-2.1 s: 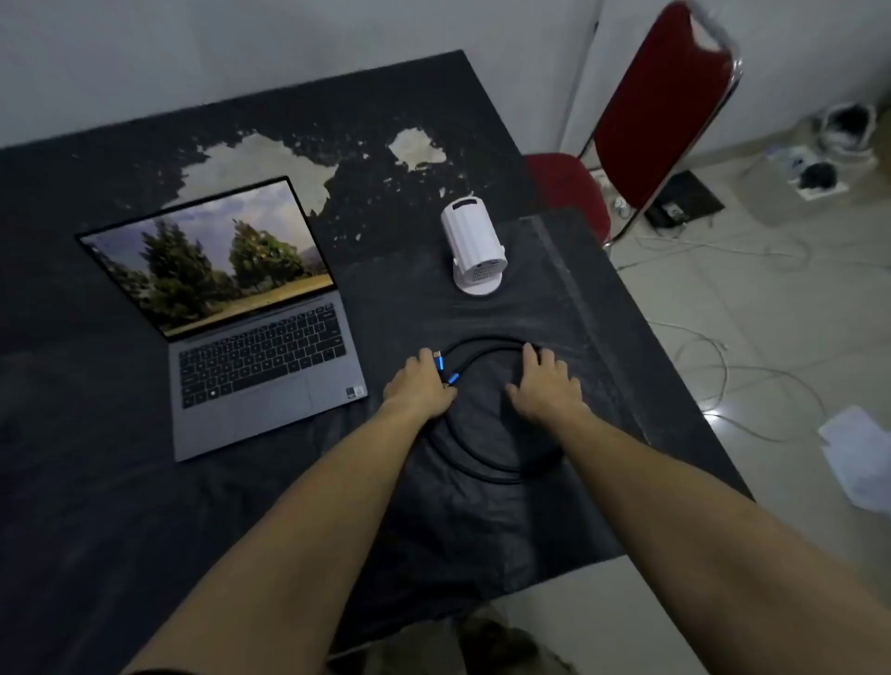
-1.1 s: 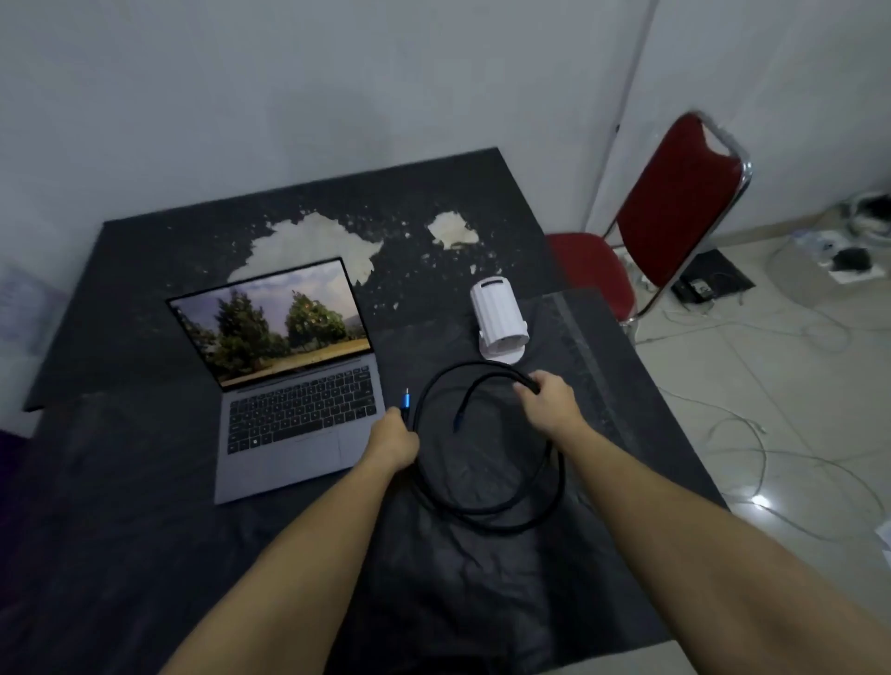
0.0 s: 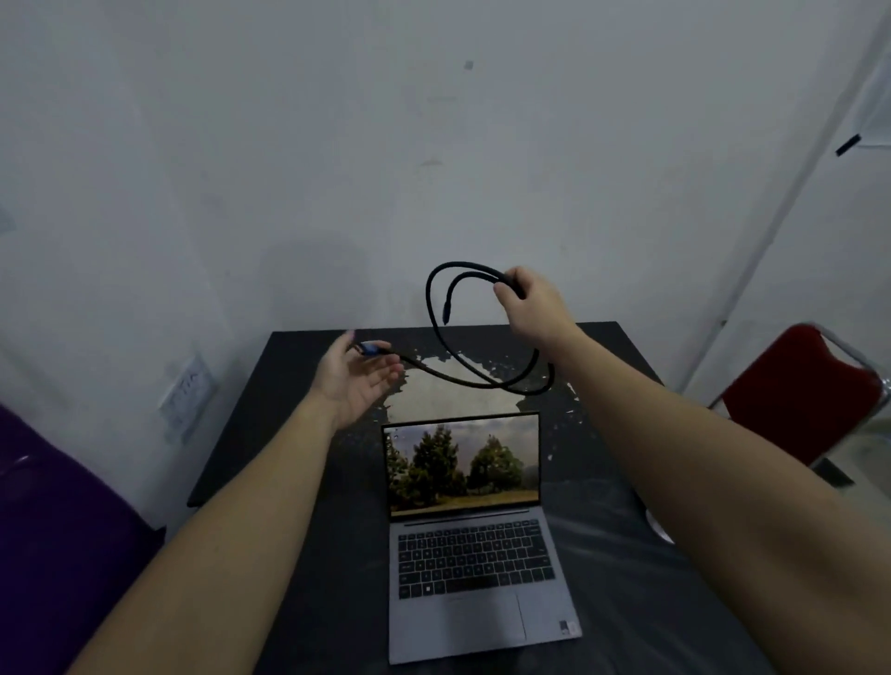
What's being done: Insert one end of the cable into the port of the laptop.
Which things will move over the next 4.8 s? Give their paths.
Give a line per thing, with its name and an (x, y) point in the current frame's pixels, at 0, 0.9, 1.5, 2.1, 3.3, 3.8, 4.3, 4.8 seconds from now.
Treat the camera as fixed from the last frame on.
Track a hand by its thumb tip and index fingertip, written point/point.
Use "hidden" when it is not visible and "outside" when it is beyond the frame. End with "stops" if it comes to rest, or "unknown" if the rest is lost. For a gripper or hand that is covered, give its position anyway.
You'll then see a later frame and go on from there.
black cable with blue plugs: (476, 337) (400, 410) (365, 447) (345, 485) (339, 489) stops
left hand: (361, 337)/(391, 350) (346, 438)/(348, 423) (336, 509)/(348, 490) (367, 549)/(350, 569) (368, 554)/(368, 563) (368, 584)/(373, 570) (368, 596)/(371, 572) (371, 572)/(373, 556)
right hand: (499, 284)/(498, 292) (449, 415)/(443, 407) (458, 405)/(443, 382) (542, 585)/(529, 558) (548, 583)/(560, 560) stops

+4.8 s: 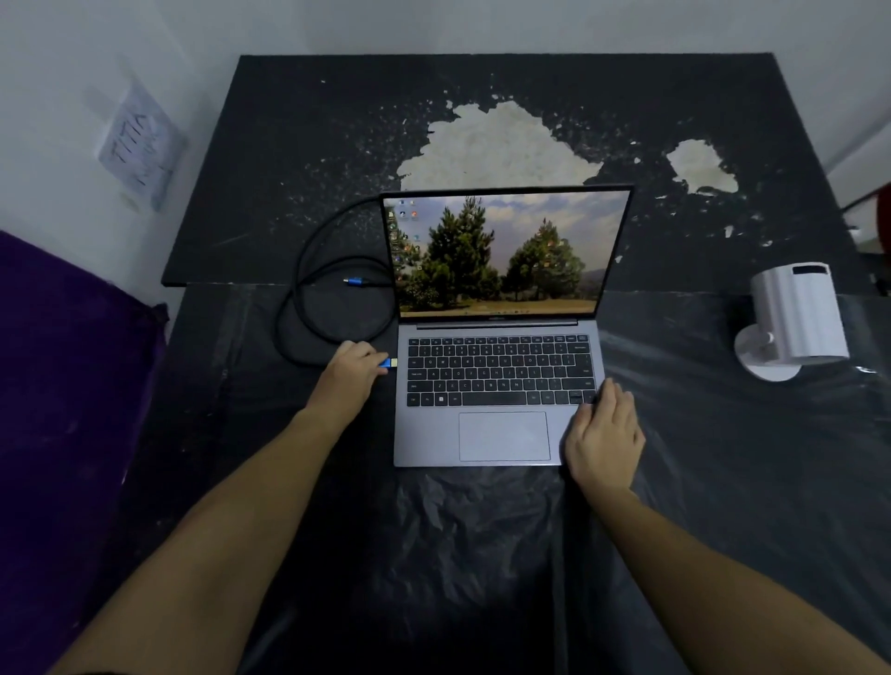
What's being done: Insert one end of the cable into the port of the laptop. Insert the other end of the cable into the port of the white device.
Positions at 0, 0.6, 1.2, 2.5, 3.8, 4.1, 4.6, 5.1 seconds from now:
black cable with blue plugs: (331, 281) (331, 278) (332, 278) (331, 253) (389, 32) outside outside outside
left hand: (377, 376)/(379, 360) (380, 369)/(382, 355) (387, 363)/(390, 351) (348, 293)/(344, 277) (387, 29)/(375, 24) outside/(413, 74) (398, 8)/(430, 37) (715, 191)/(680, 171)
right hand: (590, 409)/(610, 386) (589, 410)/(609, 386) (589, 407)/(610, 385) (428, 291)/(426, 288) (430, 32)/(433, 51) outside/(490, 3) outside/(657, 37) outside/(745, 5)

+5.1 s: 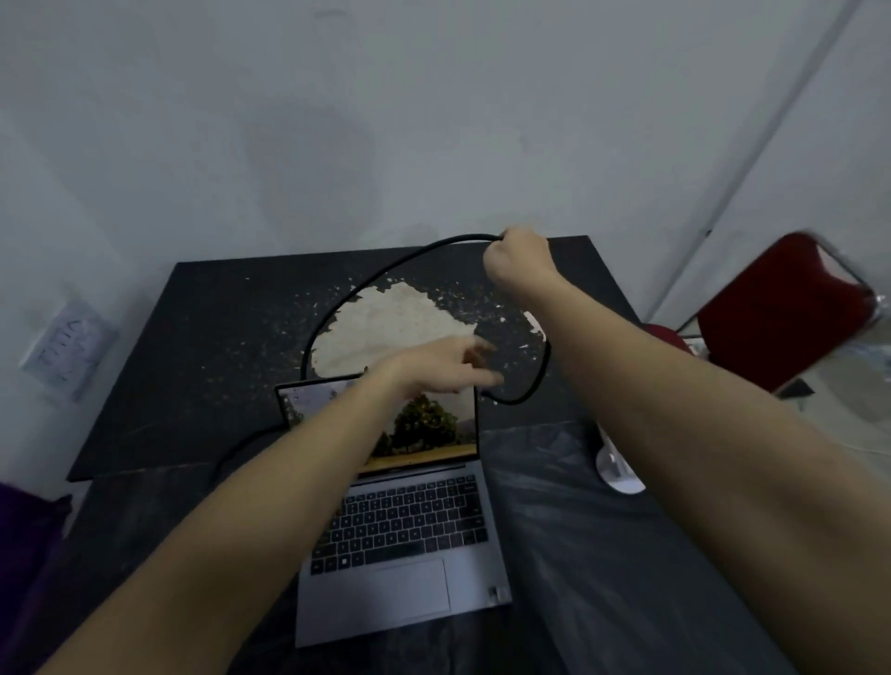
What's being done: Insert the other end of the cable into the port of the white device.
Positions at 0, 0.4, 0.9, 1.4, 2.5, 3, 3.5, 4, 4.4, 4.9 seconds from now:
black cable with blue plugs: (383, 270) (432, 275) (446, 299) (475, 321) (533, 385) stops
left hand: (504, 379)/(492, 358) (537, 374)/(548, 379) (525, 361)/(534, 359) (533, 328)/(542, 310) (659, 432)/(604, 424) (653, 429)/(599, 424) (650, 427)/(600, 425) (653, 437)/(597, 427) stops
right hand: (505, 257)/(497, 266) (560, 276)/(542, 277) (597, 364)/(578, 378) (665, 419)/(662, 417) (688, 506)/(672, 516) (657, 498)/(644, 506) (661, 491)/(648, 500) stops

